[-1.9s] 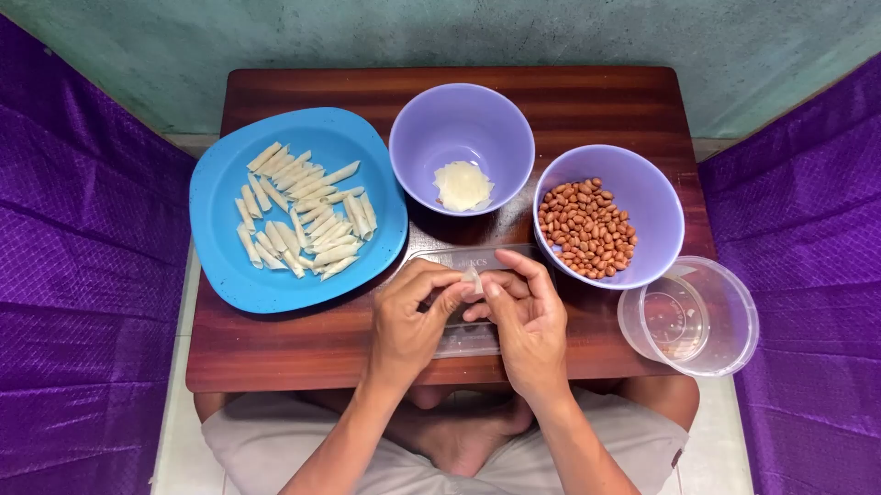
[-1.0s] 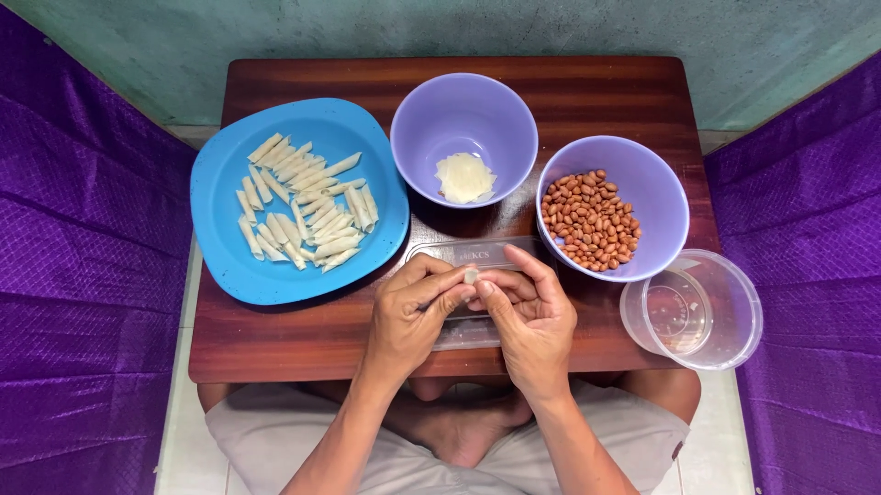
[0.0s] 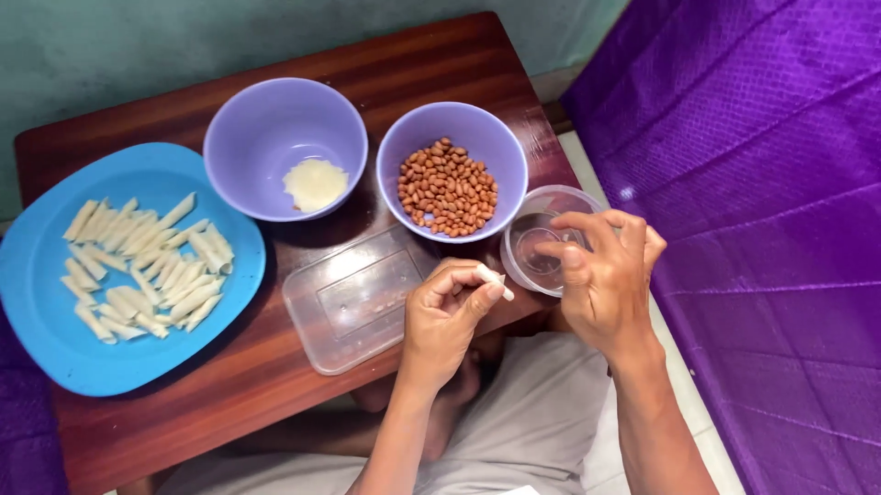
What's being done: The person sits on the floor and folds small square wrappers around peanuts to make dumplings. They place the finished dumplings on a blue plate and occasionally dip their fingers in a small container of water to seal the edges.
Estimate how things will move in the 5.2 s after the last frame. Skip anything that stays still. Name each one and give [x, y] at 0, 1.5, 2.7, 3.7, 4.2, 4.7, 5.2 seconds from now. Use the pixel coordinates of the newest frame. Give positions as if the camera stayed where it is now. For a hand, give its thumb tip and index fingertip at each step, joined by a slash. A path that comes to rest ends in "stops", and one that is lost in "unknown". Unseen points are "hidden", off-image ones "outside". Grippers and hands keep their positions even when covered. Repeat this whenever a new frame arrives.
rolled white dumpling: [494, 282] [494, 285] [462, 305] [451, 310] [395, 336] [159, 351] [122, 343]
left hand: [505, 288]/[500, 283] [500, 290]/[500, 289] [475, 319]/[459, 315] [464, 325]/[446, 320] [404, 357]/[379, 345] [126, 406]/[102, 417] [77, 402]/[108, 393]
right hand: [569, 248]/[532, 253] [567, 310]/[521, 290] [492, 341]/[515, 303] [488, 337]/[512, 312] [421, 356]/[435, 294] [178, 360]/[120, 306] [221, 277]/[181, 246]

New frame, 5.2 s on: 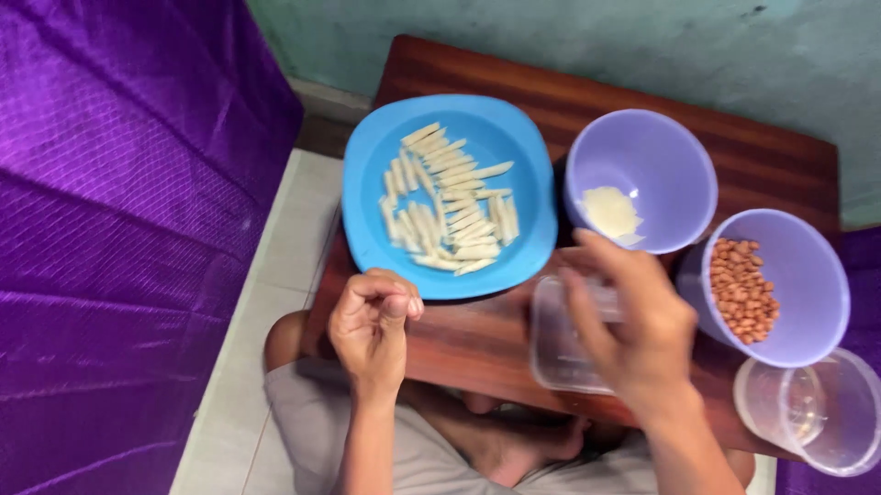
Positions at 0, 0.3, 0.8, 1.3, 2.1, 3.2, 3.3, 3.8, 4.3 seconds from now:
white square dumpling wrapper: hidden hidden hidden [628, 212] [653, 232] [687, 235] [673, 220] [688, 237] [678, 234]
left hand: [402, 296]/[405, 298] [616, 237]/[623, 216] [587, 208]/[596, 210] [622, 207]/[618, 207] [657, 237]/[674, 195] [666, 228]/[679, 225] [658, 210]/[667, 211] [668, 177]/[651, 203] [674, 241]/[679, 212]
right hand: [570, 273]/[577, 236] [698, 239]/[688, 229] [676, 240]/[691, 189] [680, 240]/[708, 187] [695, 230]/[734, 189] [700, 249]/[748, 216] [705, 246]/[748, 218] [702, 243]/[749, 217] [713, 241]/[743, 212]

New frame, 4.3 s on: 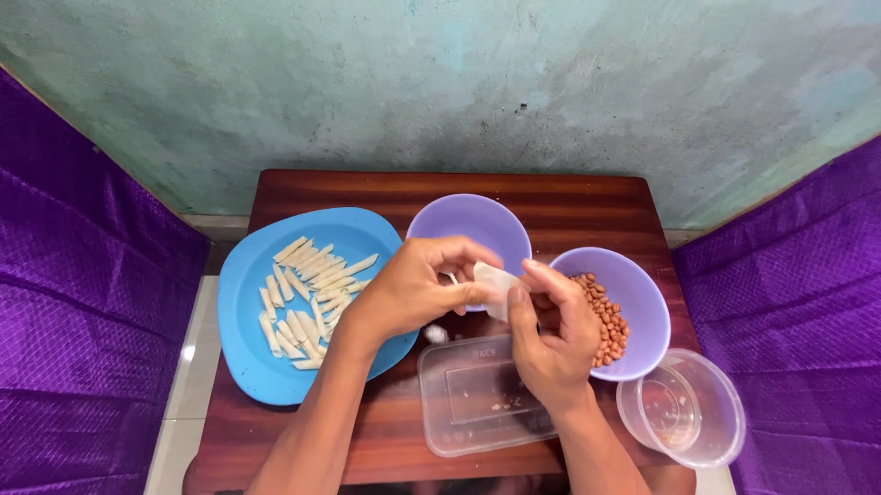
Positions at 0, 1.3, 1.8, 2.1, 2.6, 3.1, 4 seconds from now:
white square dumpling wrapper: [494, 289] [492, 398] [501, 413] [509, 405] stops
left hand: [492, 296]/[496, 269] [485, 414]/[488, 401] [493, 406]/[492, 387] [520, 388]/[525, 366] [579, 334]/[541, 352] [583, 333]/[547, 353] [574, 350]/[564, 358]
right hand: [519, 290]/[530, 262] [506, 404]/[499, 387] [518, 425]/[513, 389] [613, 379]/[610, 351] [564, 346]/[556, 323] [644, 307]/[630, 308] [601, 317]/[593, 311]

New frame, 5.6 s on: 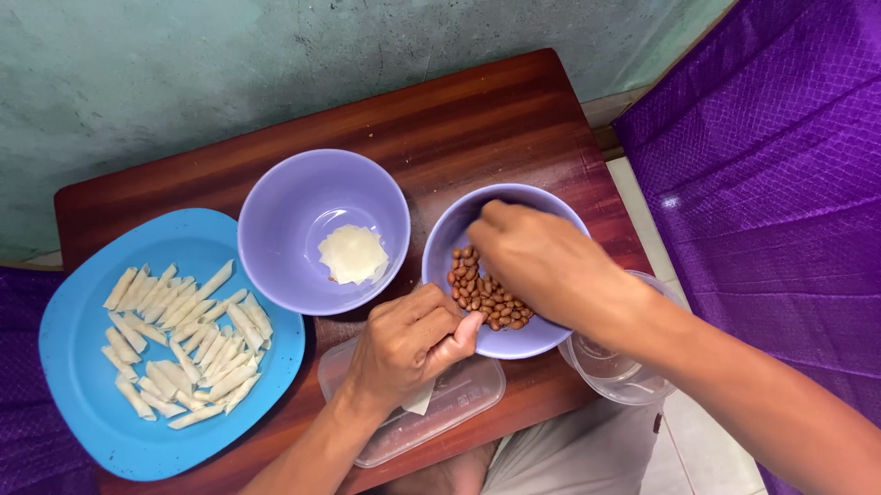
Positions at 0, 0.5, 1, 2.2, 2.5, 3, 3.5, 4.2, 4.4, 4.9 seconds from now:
white square dumpling wrapper: [418, 399] [418, 399] [418, 399] [408, 420] [403, 394] [404, 389] [390, 391] stops
left hand: [477, 318]/[460, 333] [476, 319]/[458, 337] [481, 322]/[448, 348] [417, 433]/[412, 417] [400, 440]/[403, 428] [397, 435]/[399, 429] [384, 442]/[380, 433] [378, 444]/[375, 429] [379, 444]/[374, 432] [380, 437]/[368, 434]
right hand: [491, 258]/[493, 248] [509, 267]/[518, 262] [494, 266]/[503, 269] [441, 449]/[435, 439] [412, 433]/[405, 429] [416, 427]/[410, 419] [404, 432]/[391, 418] stops

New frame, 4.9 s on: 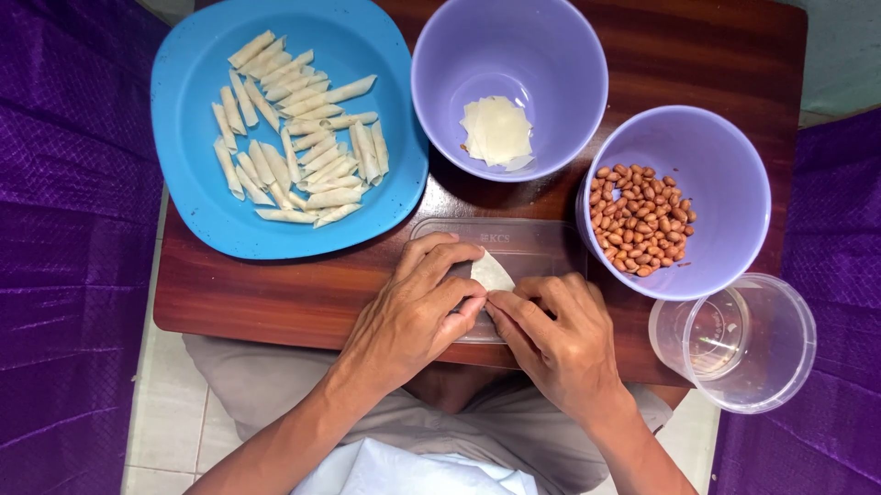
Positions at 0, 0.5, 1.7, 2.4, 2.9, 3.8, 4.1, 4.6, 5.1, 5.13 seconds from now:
white square dumpling wrapper: [490, 275] [488, 272] [487, 269] [487, 267] [485, 265] [484, 265] [483, 264] [488, 266] [483, 315] [480, 317]
left hand: [477, 306]/[473, 298] [475, 308]/[477, 295] [481, 297]/[479, 289] [482, 288]/[479, 285] [485, 290]/[478, 282] [477, 284]/[476, 276] [478, 286]/[477, 278] [481, 285]/[475, 275] [463, 319]/[479, 284] [466, 320]/[479, 285]
right hand: [497, 310]/[495, 295] [497, 302]/[494, 290] [492, 297]/[499, 291] [501, 291]/[494, 284] [504, 282]/[497, 279] [497, 280]/[490, 279] [492, 282]/[487, 274] [496, 290]/[493, 275] [494, 311]/[485, 313] [491, 311]/[483, 311]

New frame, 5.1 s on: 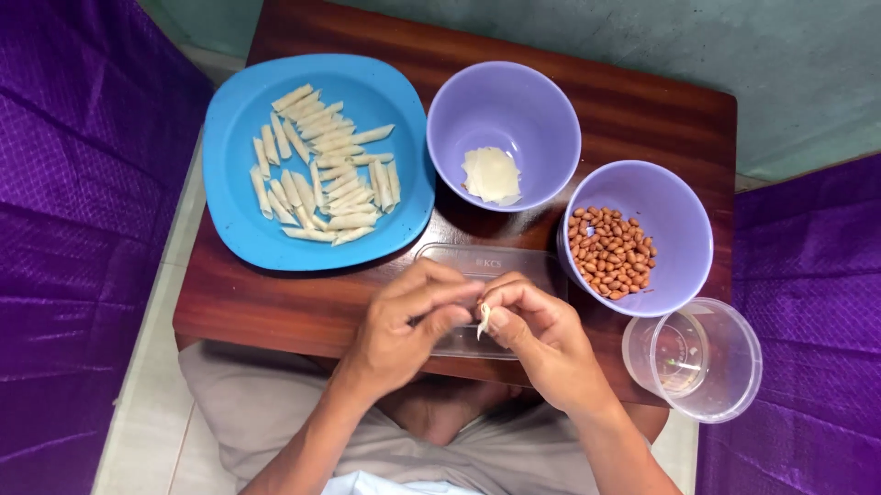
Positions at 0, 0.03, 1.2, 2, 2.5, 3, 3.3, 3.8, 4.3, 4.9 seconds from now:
white square dumpling wrapper: [483, 320] [482, 319] [501, 302] [544, 309] [638, 358] [644, 363] [649, 366] [637, 359] [624, 355] [617, 348]
left hand: [469, 317]/[482, 290] [471, 318]/[483, 291] [503, 318]/[506, 293] [544, 318]/[538, 308] [630, 364]/[630, 355] [640, 368]/[638, 360] [644, 372]/[642, 364] [632, 365]/[632, 358] [620, 364]/[620, 351] [615, 366]/[616, 354]
right hand: [493, 317]/[485, 320] [491, 316]/[483, 318] [508, 317]/[501, 304] [578, 333]/[577, 323] [747, 362]/[703, 344] [748, 362]/[697, 345] [761, 444]/[675, 369] [714, 422]/[656, 358] [653, 370]/[656, 347] [634, 362]/[640, 344]

